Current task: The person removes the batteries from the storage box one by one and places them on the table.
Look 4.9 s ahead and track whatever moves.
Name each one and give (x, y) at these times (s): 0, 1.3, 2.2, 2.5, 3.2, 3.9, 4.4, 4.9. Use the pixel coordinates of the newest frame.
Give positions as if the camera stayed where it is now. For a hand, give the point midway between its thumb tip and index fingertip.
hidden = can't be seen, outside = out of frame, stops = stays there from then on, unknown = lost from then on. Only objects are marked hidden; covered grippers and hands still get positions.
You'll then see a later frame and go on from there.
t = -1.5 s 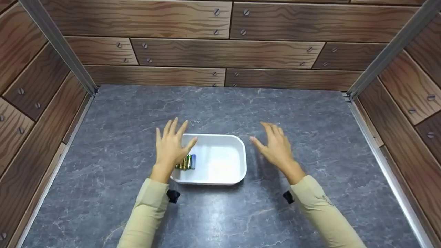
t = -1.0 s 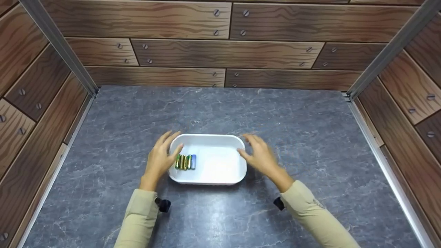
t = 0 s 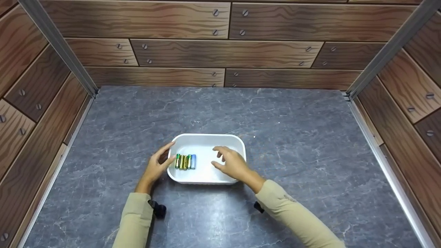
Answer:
blue battery: (194, 161) (193, 161) (197, 158) (200, 156) (205, 155) (218, 151) (230, 152) (245, 151)
right hand: (219, 158) (200, 165) (204, 161) (206, 159) (211, 158) (223, 155) (234, 155) (248, 155)

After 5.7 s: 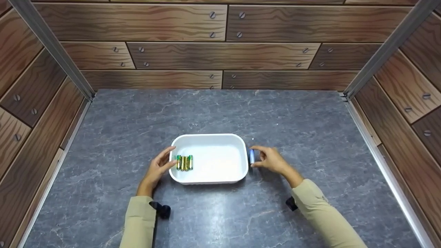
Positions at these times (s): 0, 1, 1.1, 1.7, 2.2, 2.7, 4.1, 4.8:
right hand: (256, 160) (256, 162) (256, 162) (255, 158) (252, 155) (241, 159) (204, 168) (198, 164)

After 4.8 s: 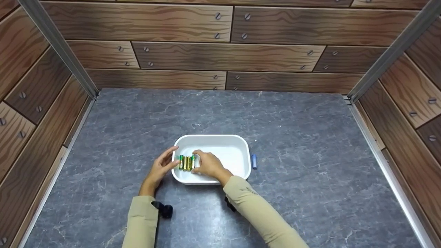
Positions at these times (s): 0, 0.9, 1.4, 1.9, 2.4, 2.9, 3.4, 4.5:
green and gold battery: (194, 163) (193, 162) (193, 161) (196, 160) (205, 159) (212, 157) (221, 157) (245, 155)
right hand: (200, 165) (200, 166) (199, 164) (202, 163) (210, 162) (218, 160) (226, 160) (249, 158)

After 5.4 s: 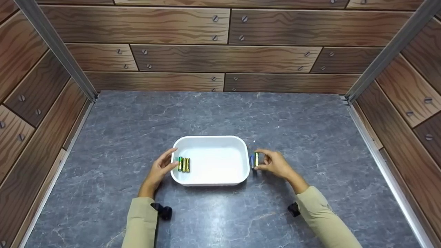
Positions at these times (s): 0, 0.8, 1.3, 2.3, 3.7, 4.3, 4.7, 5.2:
right hand: (260, 162) (261, 164) (261, 164) (260, 157) (226, 165) (214, 168) (206, 168) (200, 168)

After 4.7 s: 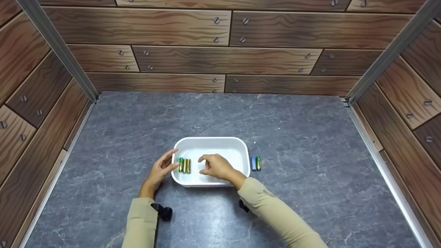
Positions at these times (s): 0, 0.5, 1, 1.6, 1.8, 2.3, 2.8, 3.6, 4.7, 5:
gold battery: (189, 166) (189, 166) (189, 166) (189, 165) (189, 164) (189, 164) (191, 162) (197, 162) (215, 159) (222, 157)
right hand: (207, 169) (201, 169) (196, 169) (196, 169) (196, 169) (196, 168) (197, 166) (203, 165) (220, 162) (226, 161)

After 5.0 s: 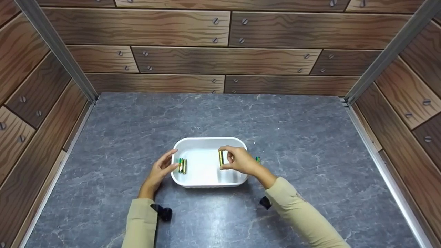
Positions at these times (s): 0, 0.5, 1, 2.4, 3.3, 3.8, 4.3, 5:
gold battery: (221, 158) (232, 156) (241, 155) (259, 159) (263, 162) (263, 163) (262, 163) hidden
right hand: (225, 161) (236, 160) (245, 159) (263, 163) (267, 165) (267, 165) (264, 162) (249, 160)

